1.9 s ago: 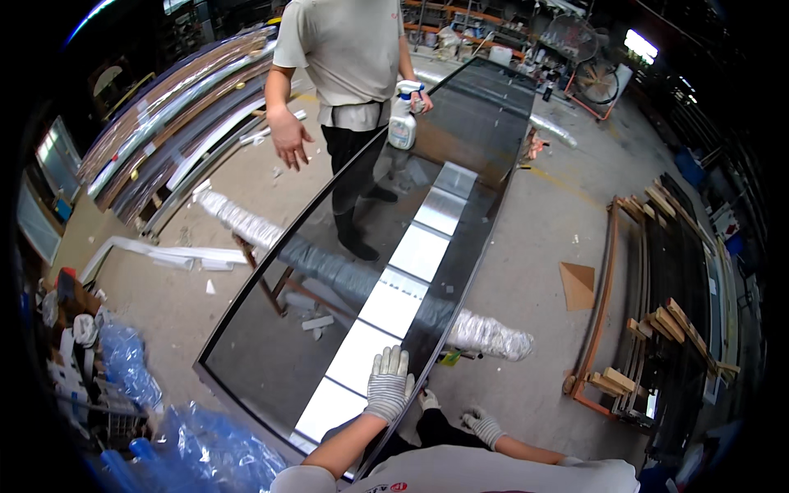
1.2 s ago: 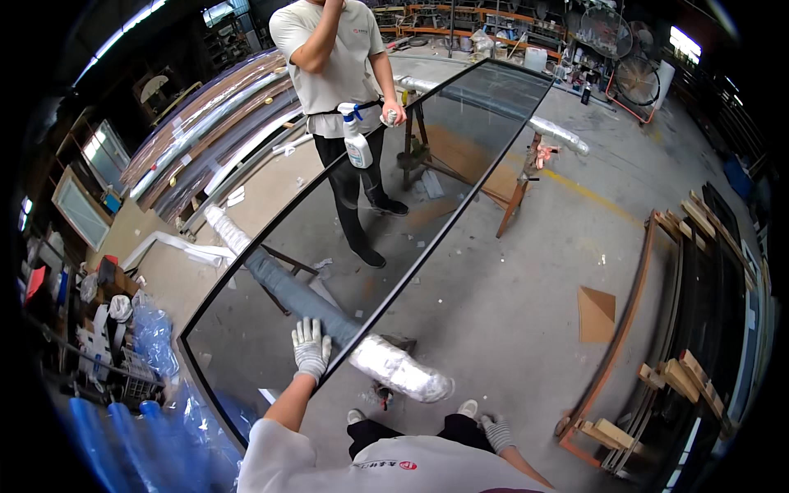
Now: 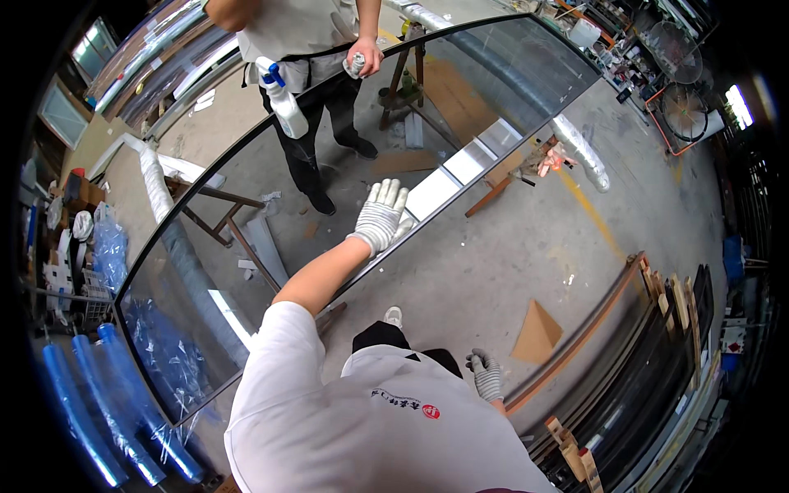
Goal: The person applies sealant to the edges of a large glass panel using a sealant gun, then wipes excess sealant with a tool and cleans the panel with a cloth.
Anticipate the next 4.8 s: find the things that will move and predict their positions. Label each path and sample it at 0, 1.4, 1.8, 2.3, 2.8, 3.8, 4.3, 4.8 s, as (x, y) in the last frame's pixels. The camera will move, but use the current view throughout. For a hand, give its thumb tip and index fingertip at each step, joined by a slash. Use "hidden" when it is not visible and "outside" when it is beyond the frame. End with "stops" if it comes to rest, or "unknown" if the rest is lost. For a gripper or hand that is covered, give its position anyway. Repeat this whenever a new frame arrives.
left hand: (408, 222)/(401, 190) (267, 185)/(240, 186) (298, 167)/(269, 161) (389, 201)/(391, 204) (344, 254)/(369, 236) (441, 450)/(445, 447) outside outside
right hand: (474, 357)/(472, 351) (475, 163)/(480, 169) (473, 162)/(479, 168) (458, 162)/(465, 166) (455, 167)/(458, 170) (299, 377)/(282, 369) (318, 393)/(311, 386) (271, 481)/(266, 475)

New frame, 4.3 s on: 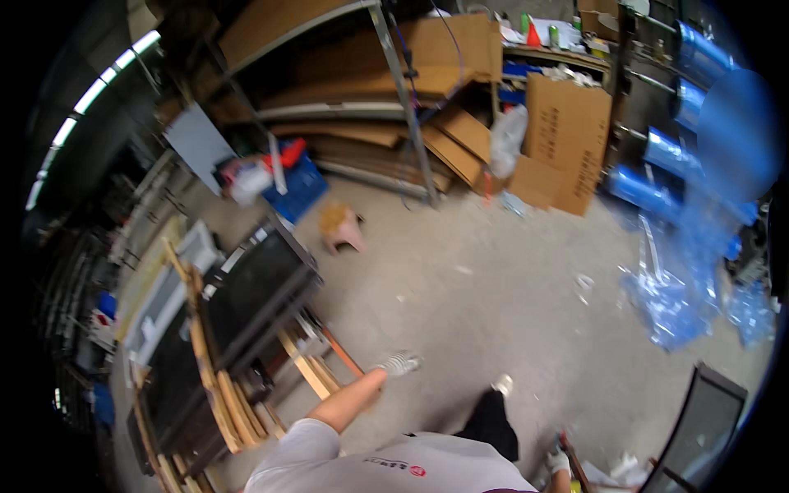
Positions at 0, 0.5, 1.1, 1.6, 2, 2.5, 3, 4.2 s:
black air gun with red tip and blue hose: hidden (380, 4) (374, 7) (461, 59) (638, 279) outside hidden hidden
left hand: (415, 365)/(416, 363) (415, 189)/(411, 191) (390, 38)/(389, 40) (436, 17)/(434, 14) (579, 232)/(582, 240) (484, 470)/(483, 479) outside unknown
right hand: (545, 452)/(552, 447) (575, 315)/(581, 317) (524, 305)/(535, 314) (501, 275)/(503, 284) (526, 361)/(533, 368) outside unknown

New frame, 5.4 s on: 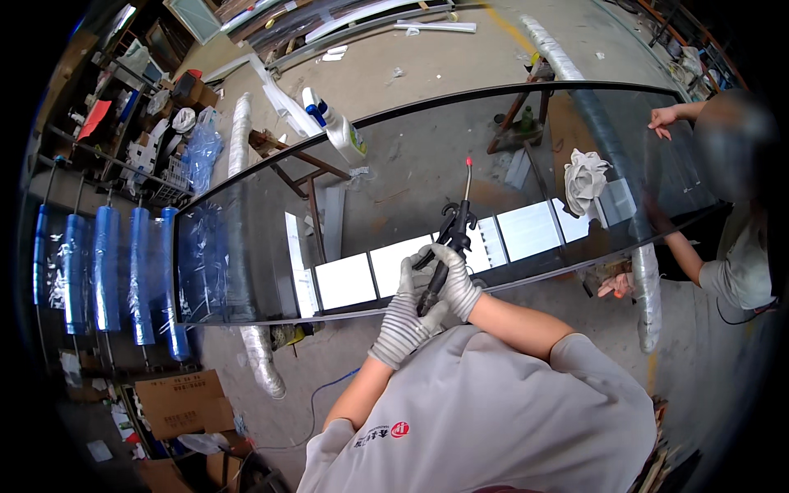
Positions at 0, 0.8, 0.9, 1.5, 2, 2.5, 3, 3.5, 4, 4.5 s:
black air gun with red tip and blue hose: (455, 234) (494, 182) (517, 177) (407, 203) (354, 300) (370, 283) (395, 267) (404, 305) (479, 230) (626, 175)
left hand: (435, 304)/(405, 263) (351, 330)/(392, 336) (362, 319)/(396, 326) (412, 259)/(420, 273) (370, 338)/(386, 345) (379, 321)/(394, 331) (393, 311)/(407, 326) (387, 342)/(400, 332) (348, 323)/(356, 320) (435, 294)/(432, 297)
right hand: (433, 248)/(424, 259) (488, 175)/(467, 187) (513, 172)/(488, 181) (404, 242)/(393, 229) (414, 127)/(437, 107) (411, 139)/(410, 118) (405, 261)/(378, 277) (383, 334)/(386, 340) (477, 219)/(454, 242) (624, 159)/(611, 169)

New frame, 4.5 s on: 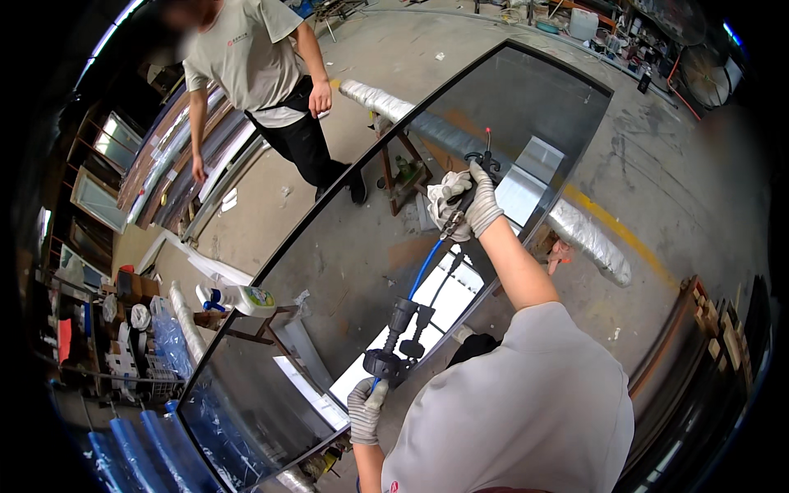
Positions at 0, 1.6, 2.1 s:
black air gun with red tip and blue hose: (481, 175) (525, 155) (442, 194)
left hand: (383, 383)/(385, 385) (441, 338)/(441, 337) (411, 386)/(403, 379)
right hand: (475, 158)/(469, 178) (541, 138)/(535, 152) (463, 162)/(441, 161)

